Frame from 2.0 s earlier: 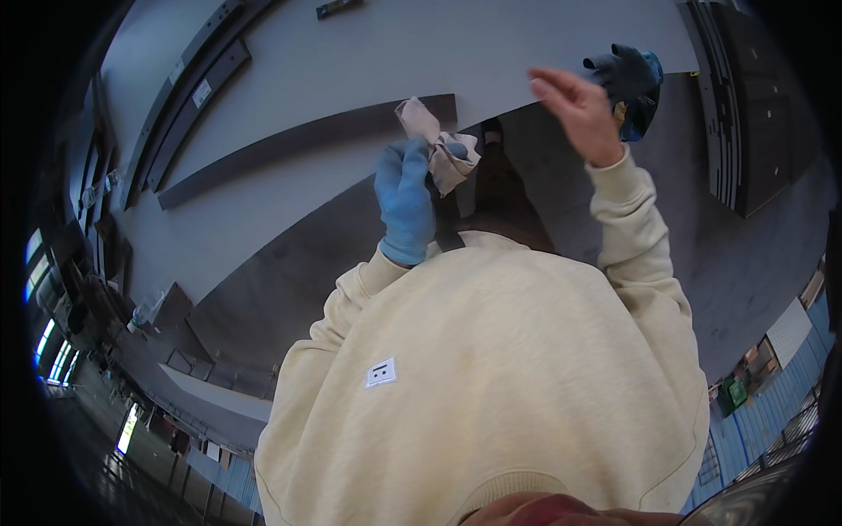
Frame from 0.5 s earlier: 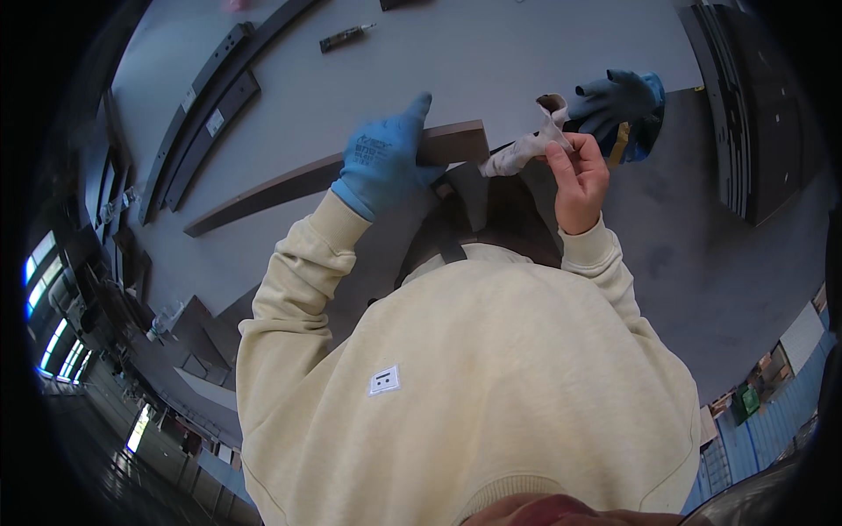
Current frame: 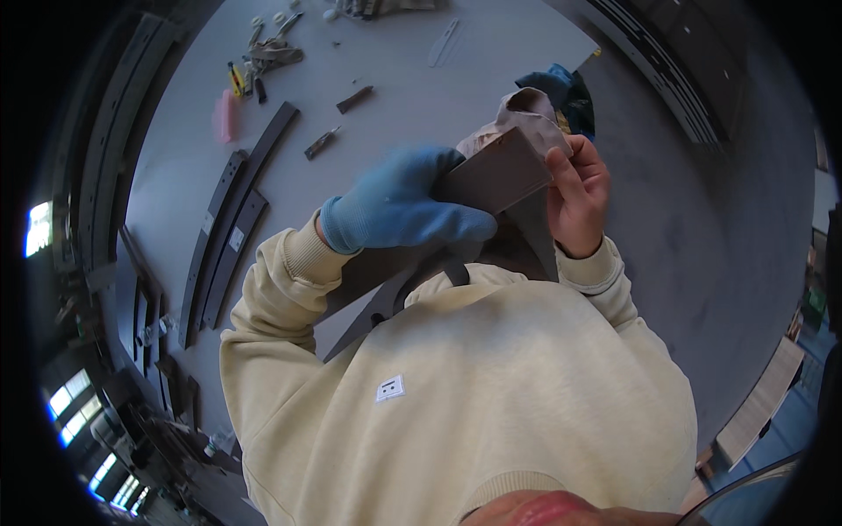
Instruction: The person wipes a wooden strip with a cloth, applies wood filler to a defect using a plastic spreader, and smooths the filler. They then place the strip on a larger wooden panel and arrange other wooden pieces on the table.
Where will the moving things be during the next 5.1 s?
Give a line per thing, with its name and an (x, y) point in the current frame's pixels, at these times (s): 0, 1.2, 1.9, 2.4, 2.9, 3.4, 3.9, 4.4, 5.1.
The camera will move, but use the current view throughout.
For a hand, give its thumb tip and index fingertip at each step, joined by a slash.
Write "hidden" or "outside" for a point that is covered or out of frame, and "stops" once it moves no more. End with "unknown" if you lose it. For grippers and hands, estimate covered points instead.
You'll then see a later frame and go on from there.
long dark brown wooden strip: (384, 256) (457, 309) (447, 294) (448, 290) (447, 288) (445, 291) stops
stained pale cloth: (524, 118) (563, 303) (547, 271) (552, 259) (550, 259) (540, 263) (551, 264) (548, 258) (549, 256)
left hand: (481, 225)/(478, 188) (499, 302)/(538, 263) (500, 283)/(532, 247) (504, 279)/(536, 239) (502, 278)/(536, 239) (503, 279)/(533, 242) (499, 284)/(534, 245) (501, 283)/(535, 246) (500, 285)/(535, 251)
right hand: (558, 154)/(549, 148) (559, 296)/(574, 309) (555, 251)/(566, 252) (565, 236)/(573, 236) (561, 241)/(566, 234) (555, 250)/(557, 239) (565, 242)/(575, 246) (561, 234)/(566, 238) (564, 227)/(569, 230)

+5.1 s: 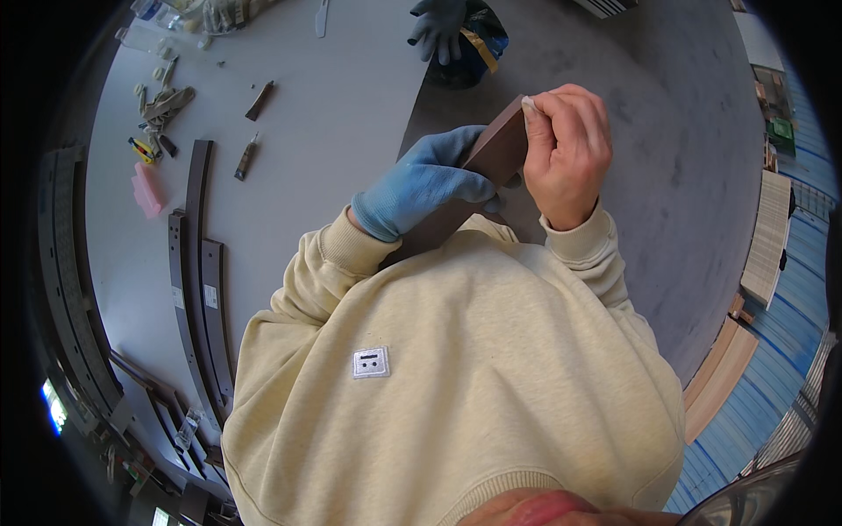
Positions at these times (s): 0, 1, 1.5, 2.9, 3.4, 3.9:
stained pale cloth: (526, 138) (534, 138) (525, 136) (508, 170) (494, 184) (495, 190)
left hand: (491, 189)/(508, 144) (481, 188)/(500, 146) (481, 184)/(496, 143) (481, 175)/(497, 139) stops
right hand: (528, 103)/(534, 102) (540, 106)/(546, 101) (519, 92)/(524, 89) (517, 122)/(519, 108) (498, 127)/(491, 113) (507, 138)/(497, 114)

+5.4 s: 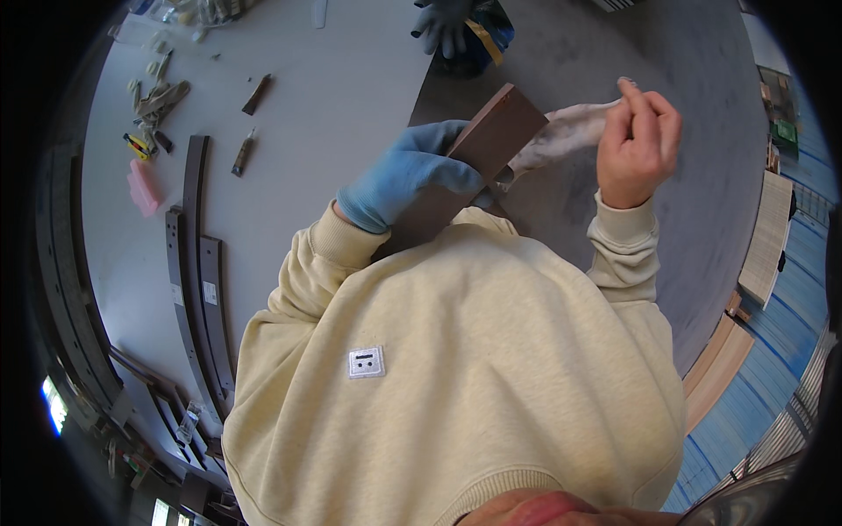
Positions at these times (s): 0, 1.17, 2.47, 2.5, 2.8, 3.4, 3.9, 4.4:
long dark brown wooden strip: (425, 214) (333, 185) (291, 203) (289, 200) (290, 194) (276, 209) (278, 217) (278, 217)
stained pale cloth: (559, 134) outside outside outside outside outside outside outside
left hand: (476, 182)/(495, 138) (352, 97)/(368, 105) (313, 117)/(301, 115) (312, 114)/(299, 112) (313, 109)/(293, 95) (282, 126)/(268, 119) (361, 8)/(338, 14) outside
right hand: (616, 99)/(613, 80) outside outside outside outside outside outside outside

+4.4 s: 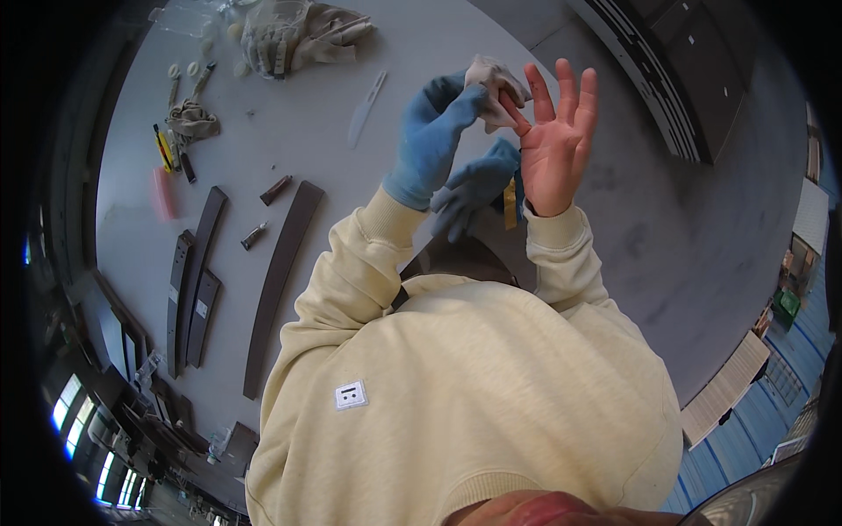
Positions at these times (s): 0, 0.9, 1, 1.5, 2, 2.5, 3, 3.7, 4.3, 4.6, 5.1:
long dark brown wooden strip: (274, 283) (274, 283) (274, 283) (274, 283) (274, 283) (274, 283) (274, 283) (274, 309) (287, 299) stops
stained pale cloth: (493, 89) (424, 128) (408, 127) (350, 111) (215, 103) (193, 101) hidden hidden hidden hidden hidden
white plastic spreader: (367, 108) (367, 108) (367, 108) (367, 108) (367, 108) (367, 108) (367, 108) (367, 108) (374, 111) (381, 117) (375, 123)
brown filler tube with white nozzle: (254, 235) (254, 235) (254, 235) (254, 235) (254, 235) (254, 235) (254, 235) (244, 215) (300, 127) stops
left hand: (469, 101)/(476, 87) (418, 161)/(409, 149) (409, 159)/(400, 151) (315, 99)/(309, 92) (208, 100)/(195, 97) (205, 134)/(194, 115) (300, 268)/(266, 252) (307, 273)/(278, 252) (307, 290)/(287, 267) (306, 303)/(289, 264) (297, 318)/(287, 271)
right hand: (570, 130)/(585, 71) (446, 328)/(559, 141) (444, 323)/(543, 138) (546, 260)/(524, 108) (382, 181)/(377, 128) (353, 180)/(351, 159) (272, 189)/(268, 179) (260, 207)/(266, 199) (399, 97)/(392, 86) (399, 108)/(391, 92) (387, 123)/(391, 119)

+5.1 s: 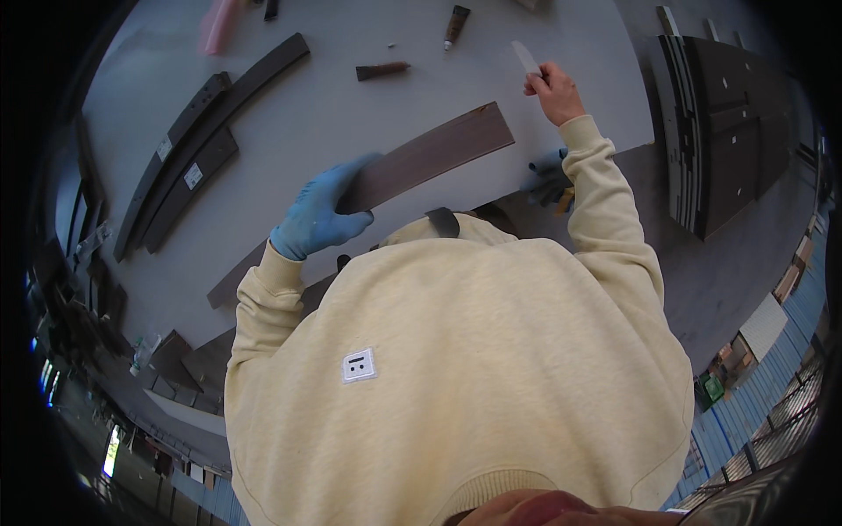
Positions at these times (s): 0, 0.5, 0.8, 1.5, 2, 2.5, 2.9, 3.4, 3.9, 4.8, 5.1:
long dark brown wooden strip: (353, 195) (362, 212) (361, 213) (363, 207) (363, 205) (364, 202) (363, 205) (362, 199) (362, 199) (362, 192) (356, 179)
white plastic spreader: (531, 70) (529, 102) (575, 114) (548, 138) (553, 133) (556, 128) (550, 132) (589, 116) (559, 117) (621, 102) (577, 112)
left hand: (364, 215)/(376, 155) (361, 241)/(378, 181) (365, 238)/(378, 176) (369, 228)/(379, 167) (369, 228)/(380, 166) (369, 226)/(379, 164) (370, 226)/(380, 165) (368, 222)/(379, 162) (371, 224)/(383, 166) (380, 212)/(390, 163) (383, 191)/(388, 149)
right hand: (527, 74)/(527, 73) (526, 102)/(521, 109) (571, 118)/(564, 108) (551, 131)/(551, 117) (555, 127)/(557, 110) (561, 123)/(563, 105) (556, 125)/(561, 110) (591, 114)/(595, 105) (563, 116)/(567, 102) (596, 111)/(594, 100) (576, 113)/(573, 111)

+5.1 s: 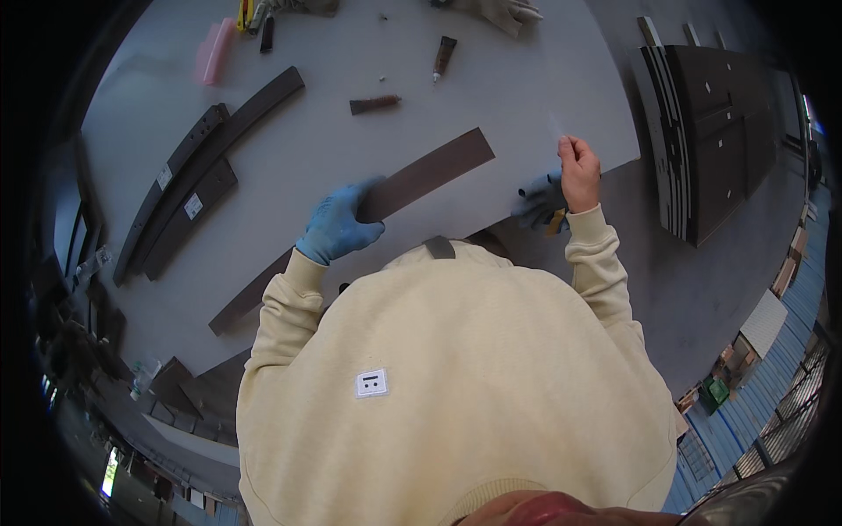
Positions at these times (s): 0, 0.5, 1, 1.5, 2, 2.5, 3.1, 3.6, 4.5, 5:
long dark brown wooden strip: (353, 213) (339, 204) (305, 196) (292, 179) (295, 171) (301, 174) (334, 232) (331, 225) stops
white plastic spreader: (562, 137) (463, 11) outside outside outside (408, 0) (476, 58) (455, 56) (491, 132) (501, 113)
brown filler tube with white nozzle: (443, 57) (443, 57) (443, 57) (443, 57) (443, 57) (443, 57) (443, 57) (439, 72) (359, 130) (387, 113)
left hand: (379, 224)/(382, 182) (367, 199)/(367, 155) (306, 190)/(301, 141) (287, 164)/(283, 121) (282, 161)/(285, 124) (293, 169)/(294, 133) (367, 210)/(354, 167) (366, 148)/(363, 135) (356, 128)/(363, 118) (386, 110)/(388, 103)
right hand: (561, 137)/(558, 134) (463, 14)/(463, 16) outside outside outside (407, 9)/(411, 8) (456, 65)/(474, 70) (430, 75)/(444, 76) (493, 130)/(482, 99) (519, 107)/(483, 105)

